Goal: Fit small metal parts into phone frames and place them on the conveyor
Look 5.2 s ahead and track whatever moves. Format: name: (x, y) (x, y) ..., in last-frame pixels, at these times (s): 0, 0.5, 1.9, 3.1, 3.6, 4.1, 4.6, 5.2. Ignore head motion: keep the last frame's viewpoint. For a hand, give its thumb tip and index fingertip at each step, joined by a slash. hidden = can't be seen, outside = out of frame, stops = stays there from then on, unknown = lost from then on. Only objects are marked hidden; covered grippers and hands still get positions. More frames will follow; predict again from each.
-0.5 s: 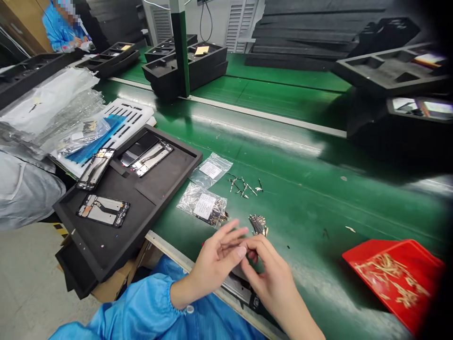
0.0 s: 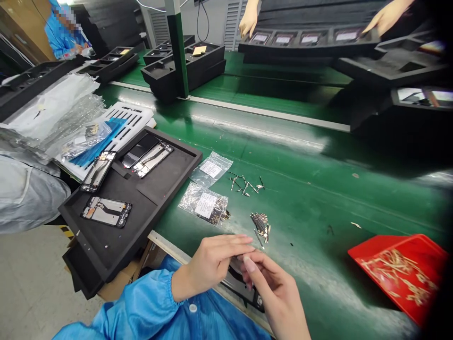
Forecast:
black phone frame with silver plate: (242, 281) (242, 281) (242, 281) (249, 268) (236, 264) (236, 263) (236, 265) (252, 276)
small metal strip: (249, 253) (244, 249) (273, 276) (307, 280) (251, 259) (250, 259) (249, 259) hidden
left hand: (234, 250)/(257, 247) (250, 269)/(259, 242) (284, 283)/(271, 255) (253, 249)/(239, 243) (230, 276)/(228, 245) (233, 284)/(227, 245) (232, 281)/(239, 251) (240, 291)/(242, 258)
right hand: (244, 261)/(240, 267) (245, 255)/(241, 258) (379, 288)/(409, 275) (308, 285)/(308, 285) (258, 263)/(255, 268) (255, 262)/(254, 268) (255, 267)/(253, 256) (261, 267)/(255, 263)

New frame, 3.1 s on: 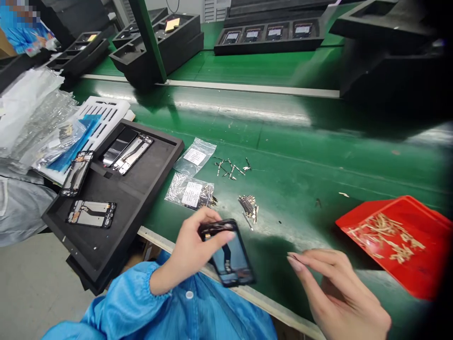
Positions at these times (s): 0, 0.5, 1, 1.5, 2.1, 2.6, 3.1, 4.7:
black phone frame with silver plate: (228, 252) (222, 250) (224, 250) (224, 252) (233, 262) (232, 262) (223, 248) (383, 141)
black phone frame with silver plate: (92, 213) (92, 213) (92, 213) (92, 213) (92, 213) (92, 213) (92, 213) (82, 215)
small metal strip: (291, 255) (239, 242) (238, 241) (237, 242) hidden hidden hidden hidden
left hand: (235, 233)/(223, 228) (220, 261)/(216, 231) (223, 268)/(216, 231) (222, 265)/(227, 236) (226, 274)/(225, 243) (224, 282)/(229, 227) (221, 243)/(218, 235) (91, 219)/(81, 218)
right hand: (292, 260)/(291, 261) (245, 245)/(243, 250) (242, 244)/(243, 250) (243, 249)/(241, 238) (246, 249)/(242, 245) (252, 248)/(251, 243) (250, 251)/(243, 254) unknown

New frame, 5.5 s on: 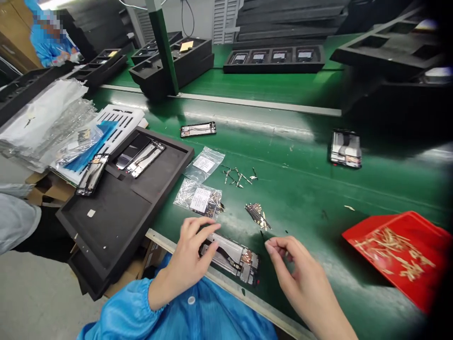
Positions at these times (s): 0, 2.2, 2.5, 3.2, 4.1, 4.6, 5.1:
black phone frame with silver plate: (230, 258) (229, 255) (229, 255) (231, 258) (231, 258) (242, 265) (242, 266)
small metal strip: (264, 237) (257, 261) (261, 266) (245, 249) (244, 248) hidden hidden
left hand: (217, 243)/(223, 229) (260, 268)/(256, 277) (271, 272)/(262, 254) (229, 279)/(235, 233) (229, 278)/(235, 233) (234, 278)/(233, 252) (241, 281)/(243, 235)

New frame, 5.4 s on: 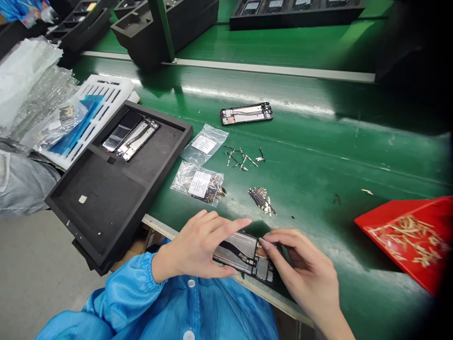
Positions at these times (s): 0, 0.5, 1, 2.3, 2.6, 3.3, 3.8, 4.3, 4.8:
black phone frame with silver plate: (243, 254) (238, 245) (236, 247) outside stops
black phone frame with silver plate: (246, 113) (246, 113) (246, 113) hidden (275, 110) (222, 236) (235, 247) stops
left hand: (242, 274)/(250, 220) (235, 234)/(234, 225) (222, 240)/(224, 249) (220, 239)/(216, 250) (220, 235)/(221, 248) (219, 226)/(232, 217) (281, 199)/(287, 182) (274, 186)/(286, 179) (263, 174)/(270, 175)
right hand: (267, 244)/(266, 242) (264, 248)/(261, 251) (258, 254)/(258, 255) unknown

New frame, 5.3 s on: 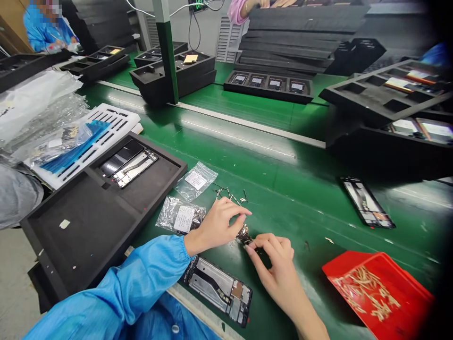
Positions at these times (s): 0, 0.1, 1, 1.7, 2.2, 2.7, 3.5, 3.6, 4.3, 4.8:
black phone frame with silver plate: (216, 289) (216, 289) (216, 289) (216, 289) (216, 289) (216, 289) (216, 290) (216, 289) (218, 288) (227, 301)
small metal strip: hidden (250, 244) (254, 241) (253, 223) (271, 287) (255, 293) (234, 281) (233, 280) (234, 281) hidden
left hand: (244, 216)/(252, 216) (246, 216)/(252, 217) (253, 233)/(266, 221) (256, 222)/(259, 220) (270, 297)/(264, 309) (261, 306)/(257, 283) (209, 308)/(221, 266) (209, 306)/(221, 264) (209, 305)/(221, 264) (214, 311)/(221, 289)
right hand: (250, 247)/(250, 250) (254, 246)/(256, 250) (258, 248)/(254, 246) (352, 283)/(348, 275) (284, 303)/(277, 293) (382, 323)/(386, 310) (238, 285)/(239, 290) (238, 287)/(238, 290) (238, 287)/(237, 290) (239, 296)/(238, 286)

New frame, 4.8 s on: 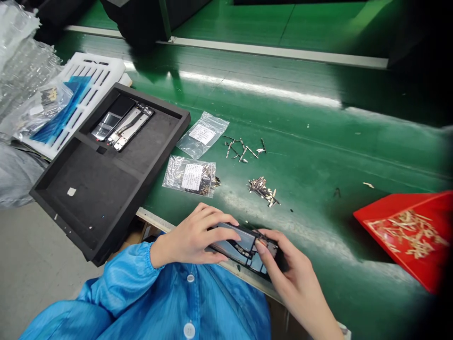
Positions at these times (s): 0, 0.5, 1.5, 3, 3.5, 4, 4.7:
black phone frame with silver plate: (244, 248) (246, 253) (238, 237) hidden hidden hidden hidden
black phone frame with silver plate: (130, 127) (130, 127) (130, 127) (130, 127) (124, 115) (205, 224) (260, 185)
left hand: (231, 258)/(237, 238) (236, 261)/(247, 229) (234, 228)/(234, 225) (171, 211)/(172, 206) (120, 137)/(127, 120) (195, 208)/(210, 219) (264, 174)/(293, 179)
right hand: (257, 244)/(255, 235) (263, 242)/(257, 238) (268, 243)/(263, 248) unknown

